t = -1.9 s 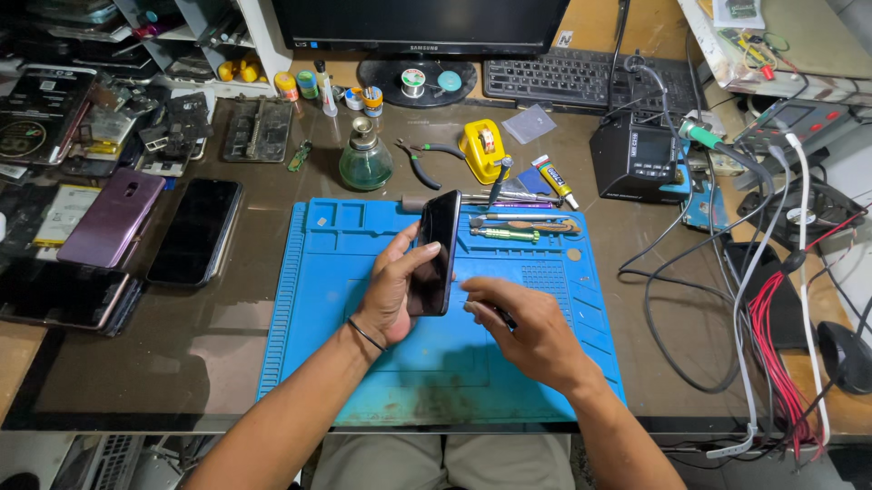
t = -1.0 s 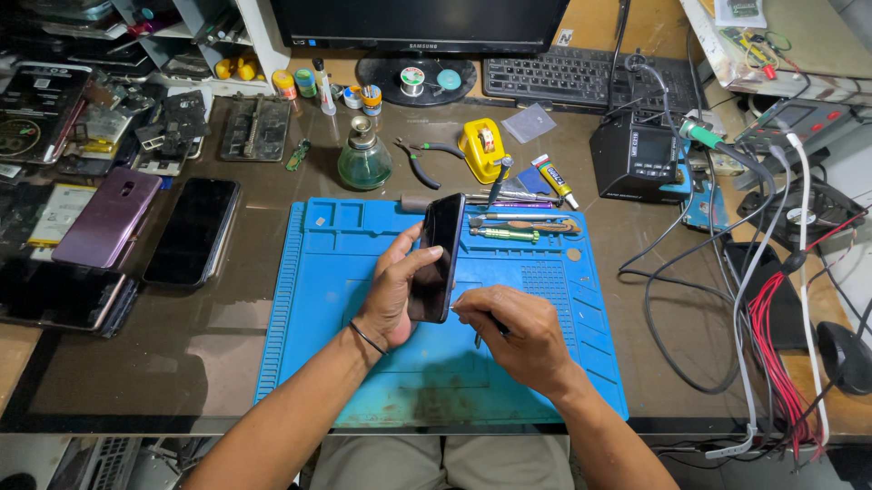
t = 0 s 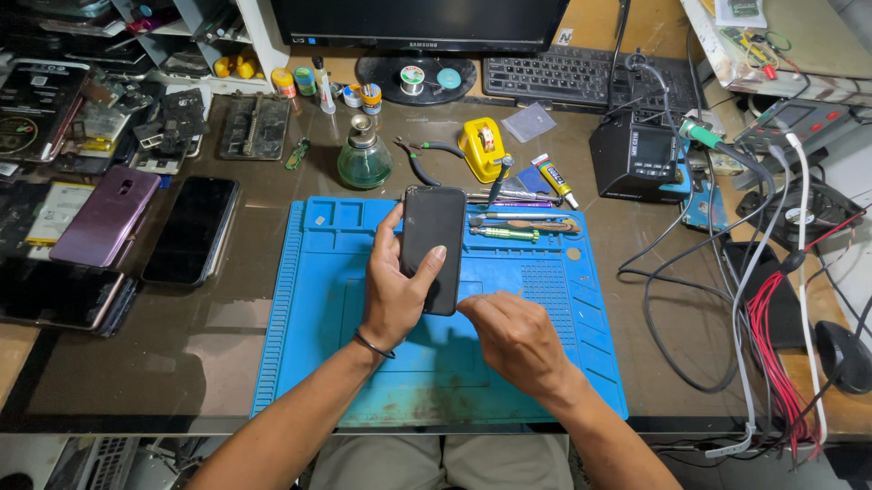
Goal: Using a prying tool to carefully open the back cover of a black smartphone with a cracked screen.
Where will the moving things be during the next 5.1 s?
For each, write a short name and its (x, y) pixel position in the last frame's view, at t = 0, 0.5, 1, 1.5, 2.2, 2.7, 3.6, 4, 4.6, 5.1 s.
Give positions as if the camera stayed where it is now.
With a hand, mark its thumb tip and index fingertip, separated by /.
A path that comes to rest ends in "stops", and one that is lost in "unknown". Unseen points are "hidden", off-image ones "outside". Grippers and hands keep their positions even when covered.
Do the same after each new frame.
black smartphone with cracked screen: (432, 250) (436, 252) (432, 254) (457, 266) (460, 268) (461, 270) (446, 252) (441, 253) (440, 250) (430, 247)
bunch of keys with ejector pin: (492, 330) (492, 333) (498, 319) (490, 315) (501, 293) (496, 312) (486, 291) (498, 299) (492, 319) (490, 322)
left hand: (440, 250)/(403, 203) (438, 248)/(403, 207) (439, 237)/(431, 217) (460, 288)/(473, 279) (473, 286)/(477, 283) (485, 302)/(487, 292) (470, 279)/(473, 271) (451, 243)/(409, 183) (454, 240)/(435, 203) (449, 246)/(401, 192)
right hand: (472, 306)/(461, 314) (477, 299)/(474, 325) (497, 273)/(487, 264) (490, 290)/(470, 248) (484, 290)/(482, 259) (477, 287)/(479, 290) (473, 281)/(467, 266) (485, 287)/(483, 285) (464, 301)/(463, 302) (469, 300)/(465, 305)

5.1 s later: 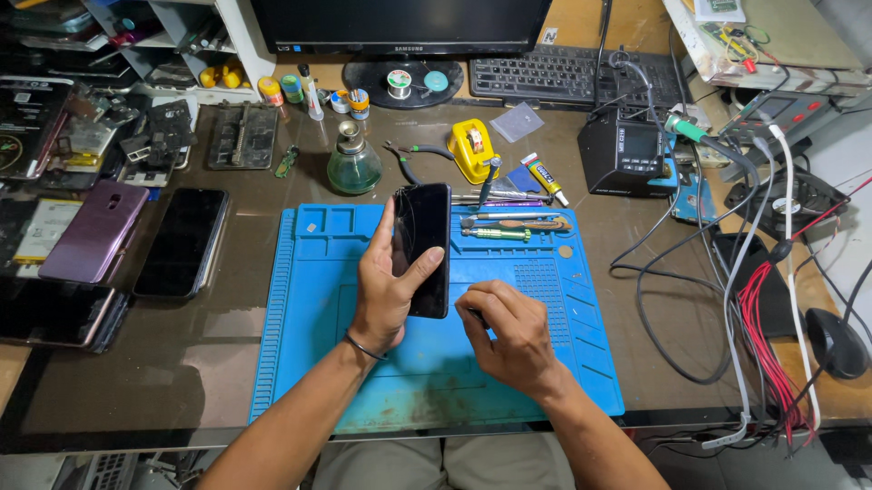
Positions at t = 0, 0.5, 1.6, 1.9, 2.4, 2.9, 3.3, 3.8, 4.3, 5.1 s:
black smartphone with cracked screen: (421, 250) (422, 254) (438, 257) (443, 265) (447, 261) (422, 231) (394, 250) (390, 250) (391, 259) (415, 270)
bunch of keys with ejector pin: (482, 323) (483, 337) (573, 242) (584, 222) (612, 238) stops
left hand: (439, 249)/(391, 197) (440, 253)/(389, 201) (446, 259)/(410, 201) (454, 266)/(424, 207) (460, 272)/(433, 201) (425, 232)/(392, 215) (394, 218)/(340, 210) (397, 216)/(331, 203) (408, 227)/(337, 204) (420, 229)/(375, 201)
right hand: (461, 302)/(457, 307) (456, 311)/(453, 313) (577, 218)/(576, 215) (590, 208)/(591, 208) (531, 211)/(517, 206) (467, 270)/(470, 247) (449, 281)/(436, 261) (451, 282)/(439, 266) (444, 298)/(430, 278) (446, 287)/(436, 283)

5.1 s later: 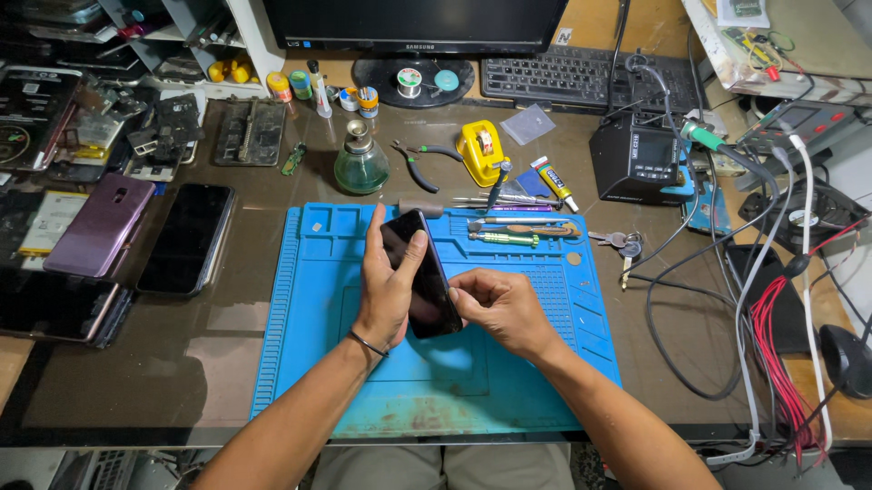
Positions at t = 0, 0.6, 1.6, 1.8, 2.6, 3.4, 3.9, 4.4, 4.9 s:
black smartphone with cracked screen: (421, 274) (430, 282) (405, 269) (405, 269) (424, 284) (430, 283) (429, 288) (432, 294) (435, 298)
left hand: (427, 233)/(382, 203) (444, 247)/(397, 205) (410, 226)/(360, 198) (413, 229)/(358, 198) (435, 247)/(380, 201) (440, 245)/(392, 207) (441, 249)/(394, 204) (445, 253)/(402, 201) (449, 263)/(408, 209)
right hand: (452, 292)/(441, 288) (454, 288)/(447, 283) (446, 315)/(430, 291) (445, 310)/(430, 293) (452, 299)/(445, 294) (455, 288)/(448, 289) (456, 287)/(449, 293) (460, 286)/(450, 287) (460, 279)/(453, 276)

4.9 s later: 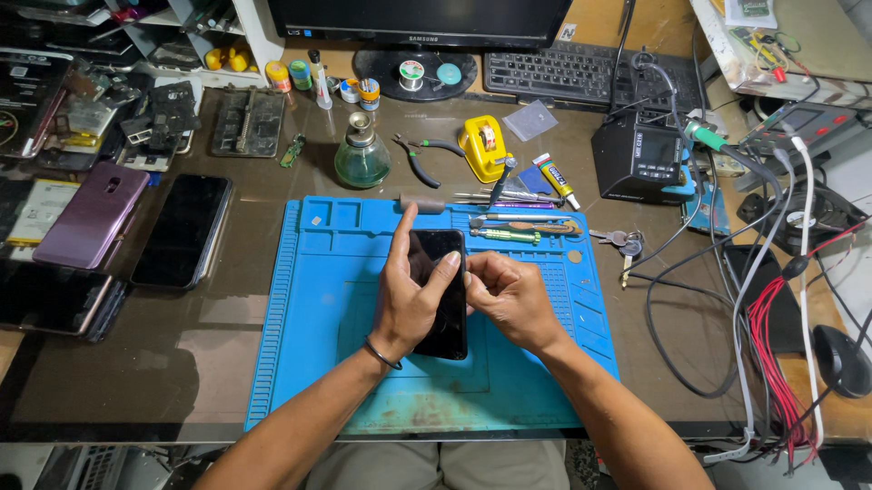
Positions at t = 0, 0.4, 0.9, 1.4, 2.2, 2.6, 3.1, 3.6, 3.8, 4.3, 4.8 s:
black smartphone with cracked screen: (439, 294) (441, 299) (403, 261) (407, 267) (421, 252) (427, 256) (422, 255) (446, 269) (447, 271) (455, 276) (456, 277)
left hand: (454, 259)/(412, 204) (458, 259)/(420, 207) (411, 214)/(361, 193) (426, 224)/(363, 194) (463, 274)/(376, 203) (462, 284)/(377, 201) (452, 284)/(383, 211) (466, 304)/(412, 207) (465, 305)/(415, 207) (476, 316)/(433, 208) (464, 315)/(429, 211)
right hand: (464, 275)/(456, 272) (475, 268)/(466, 279) (452, 308)/(432, 287) (445, 316)/(431, 277) (464, 292)/(452, 267) (469, 300)/(455, 276) (462, 293)/(447, 267) (471, 262)/(464, 232) (477, 255)/(470, 229) (483, 255)/(477, 222) (489, 249)/(481, 221)

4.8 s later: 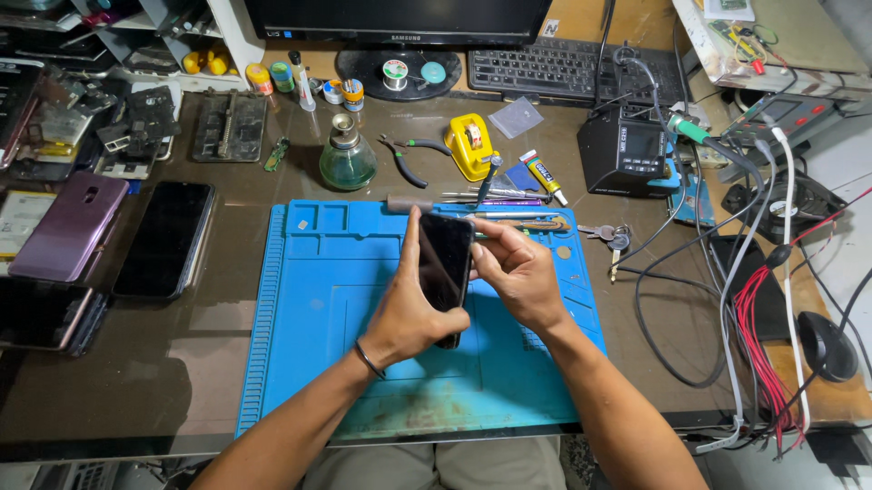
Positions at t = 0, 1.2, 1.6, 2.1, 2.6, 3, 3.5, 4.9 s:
black smartphone with cracked screen: (443, 278) (431, 274) (421, 274) (421, 272) (424, 275) (425, 272) (427, 275) (431, 277)
left hand: (452, 317)/(413, 212) (464, 327)/(439, 211) (446, 309)/(446, 229) (443, 302)/(442, 227) (446, 300)/(442, 231) (451, 299)/(439, 227) (470, 283)/(421, 222) (460, 284)/(416, 199)
right hand: (475, 249)/(466, 220) (489, 263)/(473, 253) (470, 285)/(454, 254) (470, 287)/(454, 256) (470, 288)/(453, 261) (472, 278)/(450, 253) (475, 256)/(464, 229) (475, 251)/(464, 233)

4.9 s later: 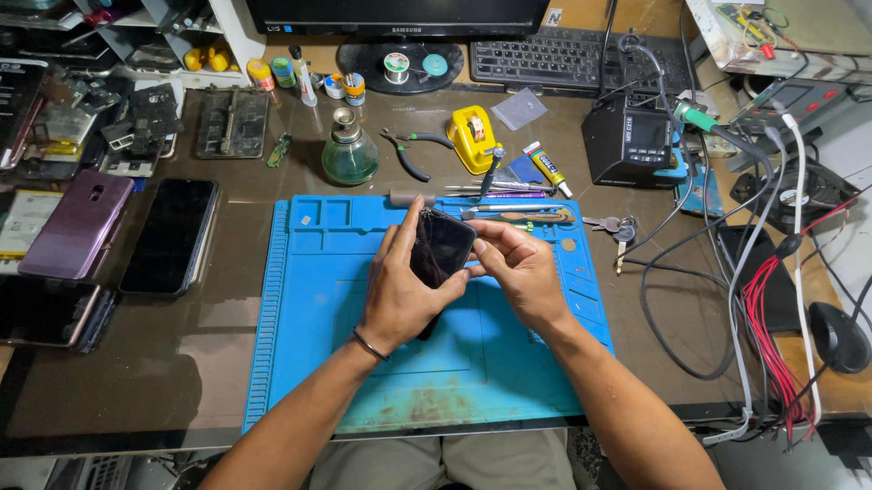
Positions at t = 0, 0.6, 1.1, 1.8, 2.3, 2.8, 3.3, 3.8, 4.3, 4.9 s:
black smartphone with cracked screen: (436, 269) (438, 271) (433, 266) (423, 268) (415, 264) (406, 260) (424, 262) (414, 278) (417, 281) (439, 226)
left hand: (465, 276)/(420, 191) (465, 274)/(417, 193) (455, 266)/(413, 190) (469, 249)/(410, 186) (457, 238)/(403, 181) (441, 229)/(384, 178) (458, 286)/(436, 192) (449, 305)/(469, 226) (461, 305)/(475, 256) (417, 234)/(347, 203)
right hand: (480, 243)/(469, 226) (472, 248)/(462, 230) (463, 248)/(456, 222) (453, 270)/(445, 246) (438, 286)/(433, 268) (430, 293)/(426, 275) (486, 255)/(457, 237) (473, 265)/(447, 258) (483, 261)/(456, 257) (512, 234)/(494, 220)

